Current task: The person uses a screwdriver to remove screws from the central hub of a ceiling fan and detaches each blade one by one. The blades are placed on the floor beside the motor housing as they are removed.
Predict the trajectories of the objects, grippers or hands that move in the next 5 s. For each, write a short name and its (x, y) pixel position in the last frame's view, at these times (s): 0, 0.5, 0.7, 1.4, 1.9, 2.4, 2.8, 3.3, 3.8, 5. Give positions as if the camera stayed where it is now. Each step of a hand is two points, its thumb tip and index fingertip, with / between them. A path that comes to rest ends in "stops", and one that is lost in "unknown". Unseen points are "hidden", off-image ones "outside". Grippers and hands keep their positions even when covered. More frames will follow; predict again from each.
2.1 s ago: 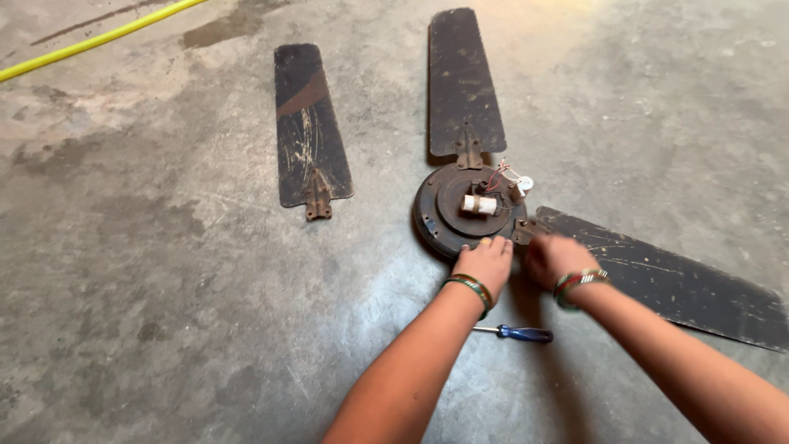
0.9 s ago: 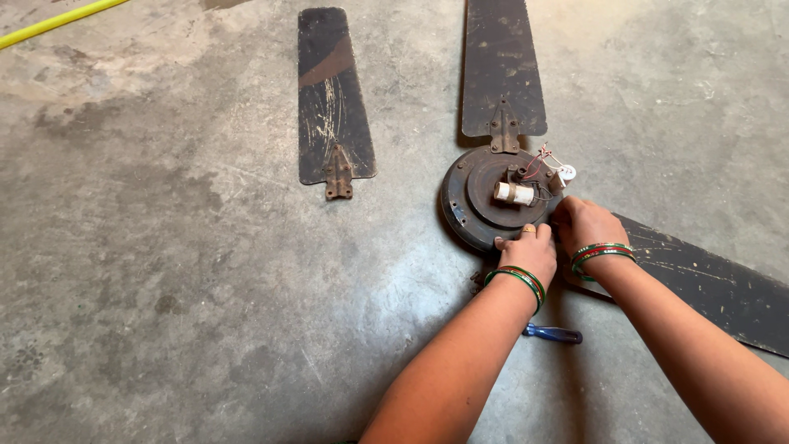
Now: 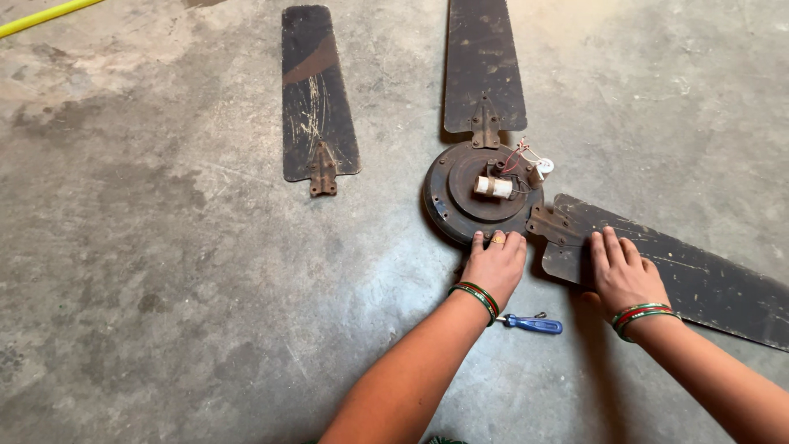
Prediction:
dark fan blade with pale scratches: (676, 274) (683, 270) (679, 234) (545, 88) (374, 88) (287, 109) (282, 114) (261, 109) (242, 111) (271, 104)
left hand: (510, 268)/(519, 237) (524, 241)/(511, 214) (513, 203)/(522, 212) (470, 189)/(470, 180) (359, 182)/(354, 172) (306, 187)/(303, 184) (302, 195)/(294, 190) (282, 204)/(270, 195) (315, 191)/(307, 152) (477, 250)/(452, 198)
right hand: (586, 287)/(592, 232) (634, 284)/(605, 247) (646, 271)/(609, 232) (577, 163)/(568, 120) (412, 166)/(429, 139) (345, 183)/(358, 167) (346, 187)/(351, 170) (345, 189)/(337, 167) (355, 189)/(364, 143) (532, 246)/(546, 199)

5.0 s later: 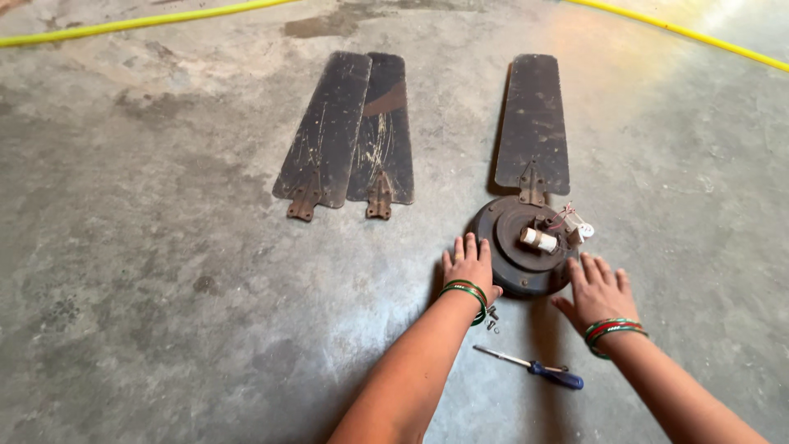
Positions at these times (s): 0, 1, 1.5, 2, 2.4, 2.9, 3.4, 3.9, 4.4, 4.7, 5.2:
dark fan blade with faint spots: (533, 126) (509, 109) (409, 143) (388, 172) (355, 317) (354, 322) (348, 292) (341, 282) (342, 277) (347, 257) (346, 253)
round ceiling fan motor housing: (525, 244) (537, 240) (537, 238) (548, 235) (552, 241) (550, 244) (550, 244) (550, 244) (550, 244) (550, 251) (550, 253)
blue-handled screwdriver: (535, 368) (535, 368) (535, 368) (535, 368) (535, 368) (535, 357) (613, 279) (569, 250) (548, 244) (541, 234) (553, 242)
left hand: (498, 292)/(481, 238) (537, 297)/(496, 237) (441, 235)/(414, 223) (453, 242)/(453, 242) (513, 296)/(518, 266) (495, 317)/(513, 248) (479, 303)/(514, 243) (491, 267)/(505, 236) (499, 266)/(504, 228) (513, 275)/(500, 227) (510, 274)/(501, 231)
right hand: (552, 298)/(571, 257) (568, 237)/(580, 220) (499, 266)/(492, 237) (524, 278)/(510, 253) (564, 300)/(549, 283) (571, 379)/(559, 350) (627, 297)/(633, 292) (581, 260)/(581, 253) (556, 243)/(568, 249) (542, 228)/(558, 230) (571, 240)/(567, 233)

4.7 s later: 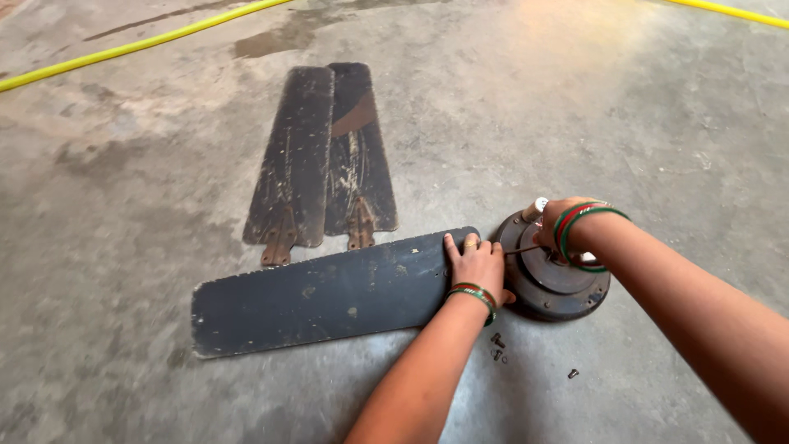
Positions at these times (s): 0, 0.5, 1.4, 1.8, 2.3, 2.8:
dark fan blade with faint spots: (330, 298) (329, 292) (332, 335) (345, 356) (361, 356) (337, 347)
blue-handled screwdriver: (539, 247) (553, 256) (520, 257) (544, 258) (517, 257) (554, 282)
right hand: (541, 249)/(559, 247) (576, 263)/(570, 251) (534, 263)/(546, 259) (539, 255)/(565, 250) (527, 248)/(529, 223) (572, 295)/(576, 291)

